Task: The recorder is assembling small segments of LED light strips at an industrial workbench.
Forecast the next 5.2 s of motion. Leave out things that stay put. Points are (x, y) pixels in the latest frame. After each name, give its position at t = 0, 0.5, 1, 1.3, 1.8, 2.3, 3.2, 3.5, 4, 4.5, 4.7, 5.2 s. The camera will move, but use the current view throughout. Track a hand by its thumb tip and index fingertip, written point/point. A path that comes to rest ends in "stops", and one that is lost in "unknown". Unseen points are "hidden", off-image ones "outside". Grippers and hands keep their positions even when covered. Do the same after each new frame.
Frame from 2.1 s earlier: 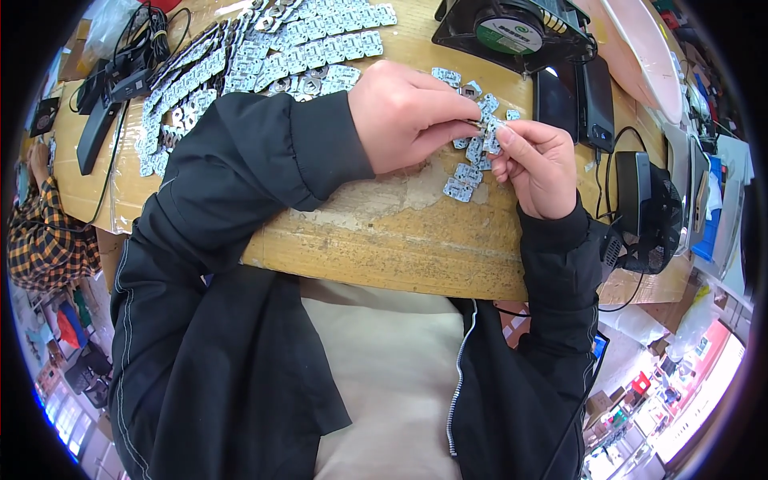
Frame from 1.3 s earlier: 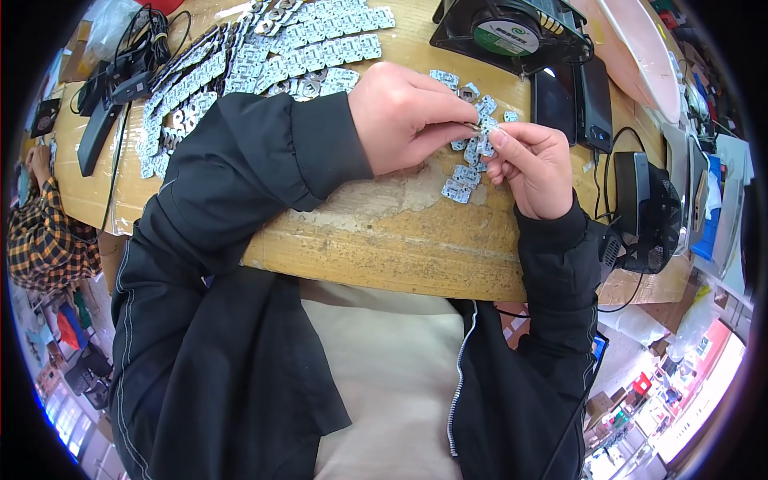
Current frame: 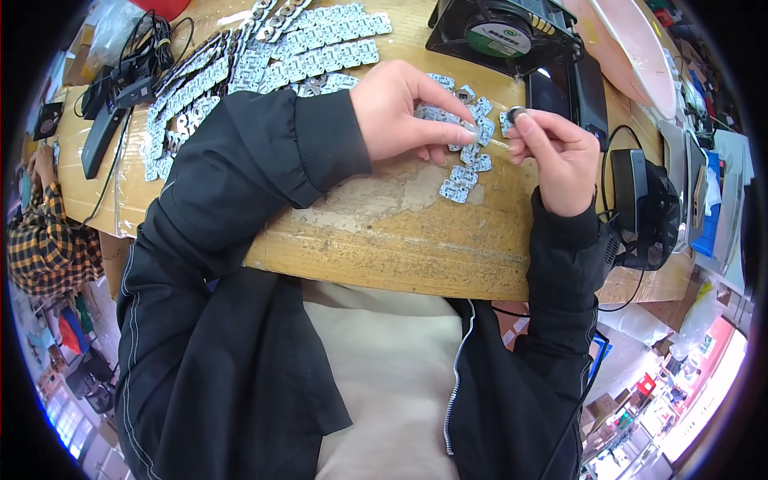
silver coin cell battery: (516, 115) (479, 138) hidden hidden hidden hidden hidden hidden hidden hidden hidden (514, 87)
short white LED board strip: (444, 119) (447, 121) (469, 69) (471, 74) (473, 77) (470, 84) (473, 85) (471, 84) (474, 80) (471, 99) (472, 99) (473, 87)
small white LED board segment: hidden hidden hidden hidden hidden (502, 89) (492, 93) (497, 91) (496, 92) (495, 82) (486, 87) hidden
left hand: (467, 143)/(469, 133) (463, 137)/(468, 128) (491, 86)/(489, 78) (482, 78)/(484, 74) (479, 81)/(473, 75) (476, 92)/(484, 77) (474, 92)/(468, 85) (475, 91)/(475, 81) (480, 90)/(484, 82) (474, 104)/(482, 99) (476, 104)/(483, 97) (481, 90)/(482, 86)
right hand: (522, 119)/(513, 116) (487, 140)/(481, 136) (502, 91)/(487, 86) (505, 83)/(493, 75) (502, 88)/(498, 80) (513, 85)/(498, 86) (500, 92)/(486, 90) (505, 89)/(492, 87) (507, 89)/(491, 84) (513, 88)/(495, 83) (503, 93)/(487, 91) (520, 96)/(509, 91)

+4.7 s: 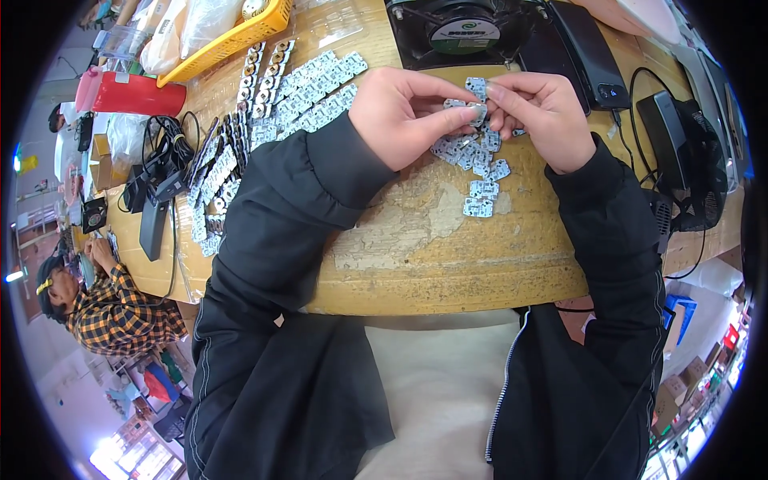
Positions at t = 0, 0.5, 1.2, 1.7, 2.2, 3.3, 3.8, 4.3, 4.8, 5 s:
silver coin cell battery: hidden (503, 78) (486, 111) hidden hidden hidden hidden hidden (492, 96) (484, 104)
short white LED board strip: (464, 109) (460, 97) (464, 109) (471, 92) (465, 91) (467, 95) (466, 92) (474, 100) (467, 94) (470, 104)
left hand: (469, 114)/(476, 102) (466, 98)/(470, 91) (468, 110)/(472, 103) (467, 98)/(466, 91) (468, 99)/(471, 94) (462, 104)/(466, 90) (463, 103)/(467, 89) (472, 105)/(476, 92) (467, 97)/(470, 91) (463, 109)/(468, 99)
right hand: (494, 90)/(480, 92) (512, 86)/(501, 84) (492, 116)/(479, 111) (496, 104)/(488, 94) (496, 105)/(488, 95) (499, 97)/(485, 93) (495, 94)/(484, 91) (503, 86)/(485, 83) (500, 97)/(488, 94) (492, 112)/(482, 111)

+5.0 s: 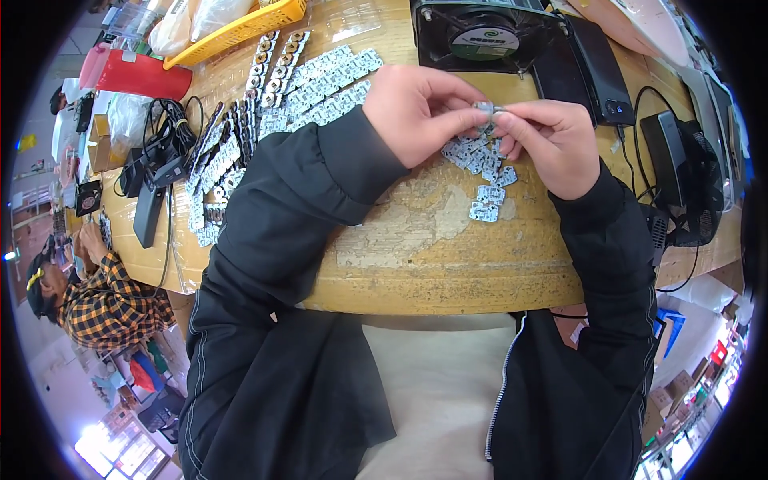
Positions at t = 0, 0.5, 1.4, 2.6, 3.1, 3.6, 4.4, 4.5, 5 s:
short white LED board strip: (484, 110) (500, 110) (491, 106) stops
left hand: (477, 115)/(482, 105) (487, 103)/(499, 90) (476, 91)/(484, 94) (468, 87)/(480, 89) (466, 89)/(488, 89) (474, 100)/(491, 91) (475, 97)/(488, 92) (475, 98)/(488, 93) (470, 88)/(485, 93)
right hand: (505, 120)/(494, 118) (515, 110)/(499, 115) (506, 103)/(491, 108) (499, 100)/(485, 105) (507, 99)/(492, 107) (507, 101)/(491, 104) (501, 110)/(493, 119) (500, 110)/(491, 119) (501, 107)/(488, 107)

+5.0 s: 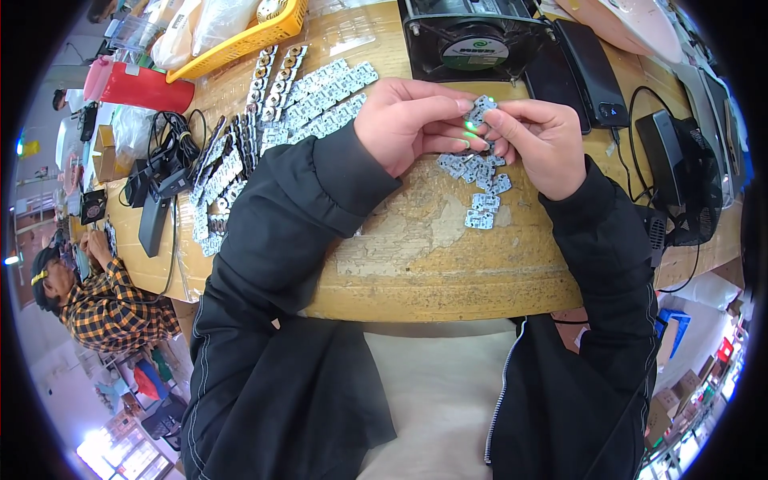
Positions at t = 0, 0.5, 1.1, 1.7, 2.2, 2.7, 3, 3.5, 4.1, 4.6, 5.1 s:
silver coin cell battery: hidden (498, 108) (534, 76) (548, 69) (544, 75) (502, 104) (514, 105) (514, 122) (511, 141) (493, 133) (497, 133)
short white LED board strip: (480, 112) (469, 91) hidden hidden hidden hidden hidden hidden hidden hidden hidden
long white LED board strip: hidden hidden hidden (358, 206) (355, 198) (450, 127) (470, 109) (465, 124) (469, 140) stops
left hand: (461, 99)/(477, 103) (458, 96)/(467, 92) (497, 178)/(497, 110) (366, 132)/(347, 103) (372, 206)/(334, 178) (433, 156)/(430, 115) (472, 138)/(474, 92) (455, 142)/(469, 97) (459, 158)/(479, 118) (461, 142)/(460, 132) (462, 143)/(464, 137)
right hand: (492, 115)/(480, 116) (506, 112)/(496, 113) (533, 82)/(523, 80) (552, 72)/(542, 73) (544, 78)/(537, 77) (509, 110)/(504, 107) (520, 107)/(508, 105) (521, 121)/(511, 123) (513, 143)/(506, 143) (500, 138)/(488, 131) (497, 145)/(486, 131)

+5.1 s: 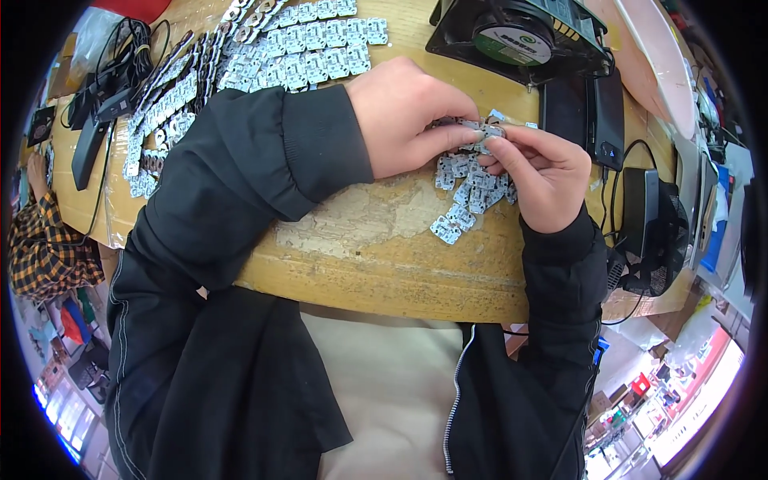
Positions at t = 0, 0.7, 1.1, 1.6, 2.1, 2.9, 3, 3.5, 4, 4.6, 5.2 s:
silver coin cell battery: (502, 134) (510, 136) (516, 131) (511, 128) (517, 128) hidden hidden hidden hidden hidden hidden
long white LED board strip: (466, 127) (472, 133) (469, 124) (468, 122) (462, 119) (489, 131) (486, 130) (489, 129) (487, 128) (485, 128) (481, 123)
left hand: (462, 132)/(464, 125) (470, 133)/(476, 126) (472, 131)/(477, 121) (469, 129)/(474, 120) (469, 124)/(466, 122) (447, 128)/(475, 116) (450, 129)/(469, 117) (448, 128)/(473, 115) (445, 124)/(473, 112) (446, 126)/(471, 112) (452, 121)/(468, 109)
right hand: (497, 145)/(489, 127) (505, 144)/(495, 129) (510, 136)/(508, 120) (509, 134)/(507, 119) (510, 133)/(515, 117) (513, 123)/(500, 117) (510, 125)/(497, 119) (513, 121)/(500, 119) (511, 124)/(495, 128) (508, 126)/(494, 130) (518, 123)/(494, 120)

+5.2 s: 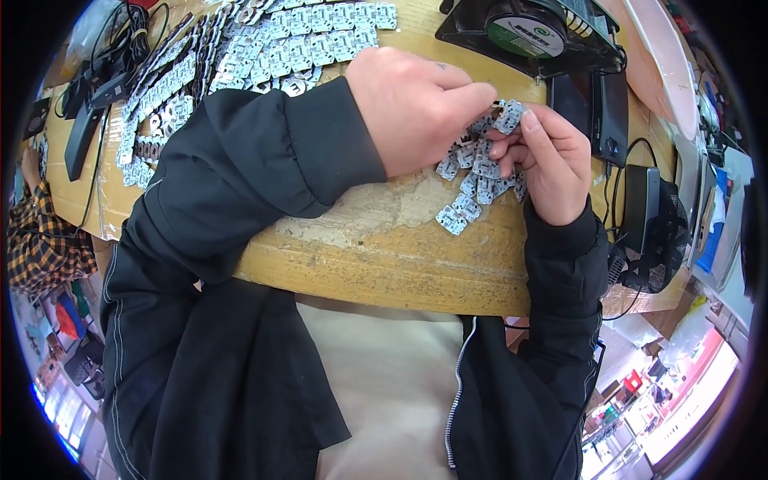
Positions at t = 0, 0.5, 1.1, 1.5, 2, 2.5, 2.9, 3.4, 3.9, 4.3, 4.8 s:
silver coin cell battery: hidden hidden hidden (568, 112) (531, 138) hidden hidden hidden hidden hidden hidden
long white LED board strip: (490, 113) (470, 100) (477, 132) (484, 128) (482, 123) (475, 134) (483, 120) (482, 119) (475, 119) (495, 121) (490, 122)
small white LED board segment: hidden hidden hidden hidden hidden hidden hidden hidden (521, 134) (510, 123) (505, 120)
left hand: (460, 109)/(478, 97) (482, 104)/(490, 92) (485, 139)/(498, 127) (494, 139)/(502, 129) (495, 142)/(493, 130) (484, 151)/(484, 135) (487, 133)/(484, 130) (489, 127)/(489, 127) (491, 139)/(500, 132) (468, 124)/(482, 113) (457, 123)/(466, 115)
right hand: (527, 114)/(502, 110) (535, 118)/(523, 99) (515, 130)/(509, 115) (563, 126)/(553, 113) (541, 141)/(531, 135) (515, 151)/(506, 140) (531, 136)/(523, 117) (531, 133)/(529, 115) (534, 133)/(515, 116) (523, 122)/(506, 111) (518, 120)/(503, 110)

